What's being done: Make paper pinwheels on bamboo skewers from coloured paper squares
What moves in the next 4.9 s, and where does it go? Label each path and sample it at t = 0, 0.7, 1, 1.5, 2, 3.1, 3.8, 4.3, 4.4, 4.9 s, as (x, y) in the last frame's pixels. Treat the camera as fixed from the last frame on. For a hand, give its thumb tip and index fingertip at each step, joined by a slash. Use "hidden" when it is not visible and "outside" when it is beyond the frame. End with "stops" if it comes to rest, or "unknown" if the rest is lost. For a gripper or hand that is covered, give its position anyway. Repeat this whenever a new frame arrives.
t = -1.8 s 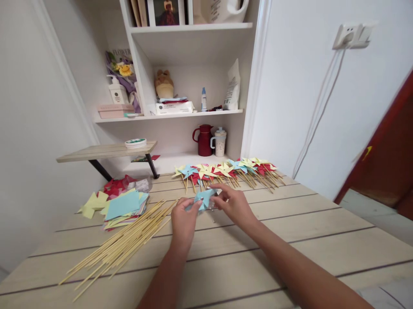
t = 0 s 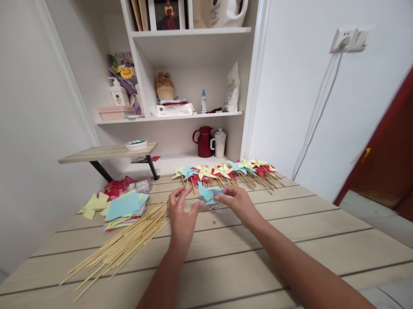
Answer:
light blue paper pinwheel: (208, 195) (208, 206) (209, 208) (212, 207) (213, 204) (218, 195) (217, 195) (215, 198) stops
left hand: (198, 201)/(193, 190) (196, 204)/(201, 195) (198, 205)/(207, 205) (201, 206)/(209, 205) (212, 211)/(210, 203) (152, 201)/(156, 200) (123, 231)/(126, 233) (131, 239)/(129, 245) (130, 240)/(128, 244) (125, 238)/(127, 244)
right hand: (215, 197)/(219, 198) (214, 202)/(211, 206) (214, 203)/(211, 206) (217, 202)/(211, 205) (220, 200)/(213, 201) (224, 193)/(221, 193) (225, 194)/(220, 195) (223, 196)/(218, 196) stops

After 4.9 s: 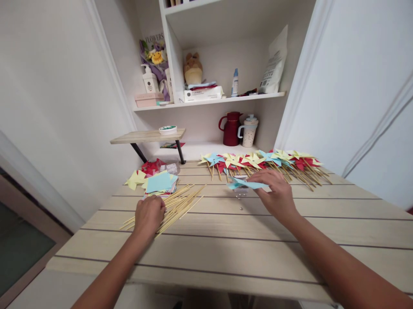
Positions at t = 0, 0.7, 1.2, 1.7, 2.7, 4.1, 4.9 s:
light blue paper pinwheel: (245, 185) (250, 169) (263, 165) (264, 165) (243, 197) (244, 198) (249, 201)
bamboo skewer: hidden (213, 189) (247, 201) (243, 197) (233, 190) (238, 191) (239, 192)
left hand: (161, 207)/(163, 212) (203, 192)/(205, 196) (242, 203)/(245, 205) (207, 183)/(212, 183) (224, 195)/(230, 190) (226, 197)/(235, 190) (228, 199)/(238, 190)
right hand: (255, 183)/(249, 184) (256, 173)/(261, 174) (265, 167)/(265, 172) (270, 168)/(275, 166) (248, 190)/(247, 193) (251, 191)/(248, 195) (254, 192)/(249, 195)

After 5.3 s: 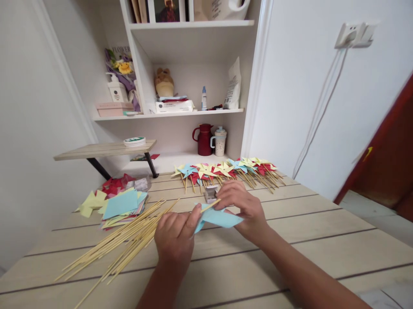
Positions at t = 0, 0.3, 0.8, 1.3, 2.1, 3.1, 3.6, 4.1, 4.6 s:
light blue paper pinwheel: (215, 218) (213, 215) (214, 213) (216, 211) (198, 194) (176, 191) (183, 192) (188, 188) (182, 188)
bamboo skewer: (205, 209) (205, 209) (204, 211) (206, 211) hidden (178, 222) (186, 220) (192, 209) (189, 215)
left hand: (192, 216)/(202, 207) (193, 216)/(201, 207) (192, 217)/(200, 209) (197, 218)/(203, 209) (193, 208)/(197, 216) (181, 204)/(179, 204) (189, 204)/(188, 206) (196, 208)/(197, 210) (194, 209)/(194, 210)
right hand: (218, 208)/(218, 210) (217, 209)/(222, 201) (217, 205)/(214, 206) (218, 204)/(215, 206) (221, 189)/(225, 169) (185, 238)/(183, 240) (185, 228)/(189, 234) (190, 222)/(194, 229) (195, 213)/(193, 225)

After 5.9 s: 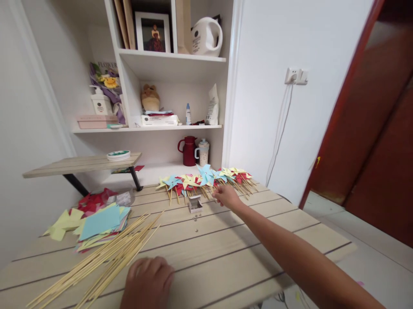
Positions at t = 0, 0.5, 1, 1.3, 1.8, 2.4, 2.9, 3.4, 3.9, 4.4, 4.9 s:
light blue paper pinwheel: (206, 175) (202, 176) (198, 177) (197, 181) (199, 182) stops
bamboo skewer: (214, 190) hidden hidden hidden hidden (205, 196) stops
left hand: (171, 275)/(177, 276) (159, 286)/(164, 270) stops

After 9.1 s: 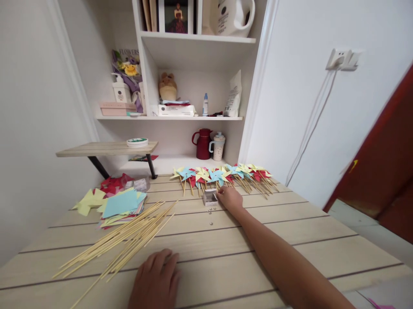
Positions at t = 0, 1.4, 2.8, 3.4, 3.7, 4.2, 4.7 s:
light blue paper square: (120, 203) (120, 203) (121, 201) (185, 203) (202, 207) (216, 200) (210, 210)
left hand: (176, 270)/(179, 257) (178, 278)/(185, 270) (115, 210)/(118, 216) (172, 209)/(180, 205) (199, 226)/(210, 223) (190, 204)/(189, 194) (205, 213)/(205, 222)
right hand: (218, 195)/(220, 195) (222, 187)/(219, 186) (193, 224)/(186, 228) (205, 192)/(192, 198) (203, 205)/(205, 188) (217, 191)/(217, 175) (211, 199)/(205, 189)

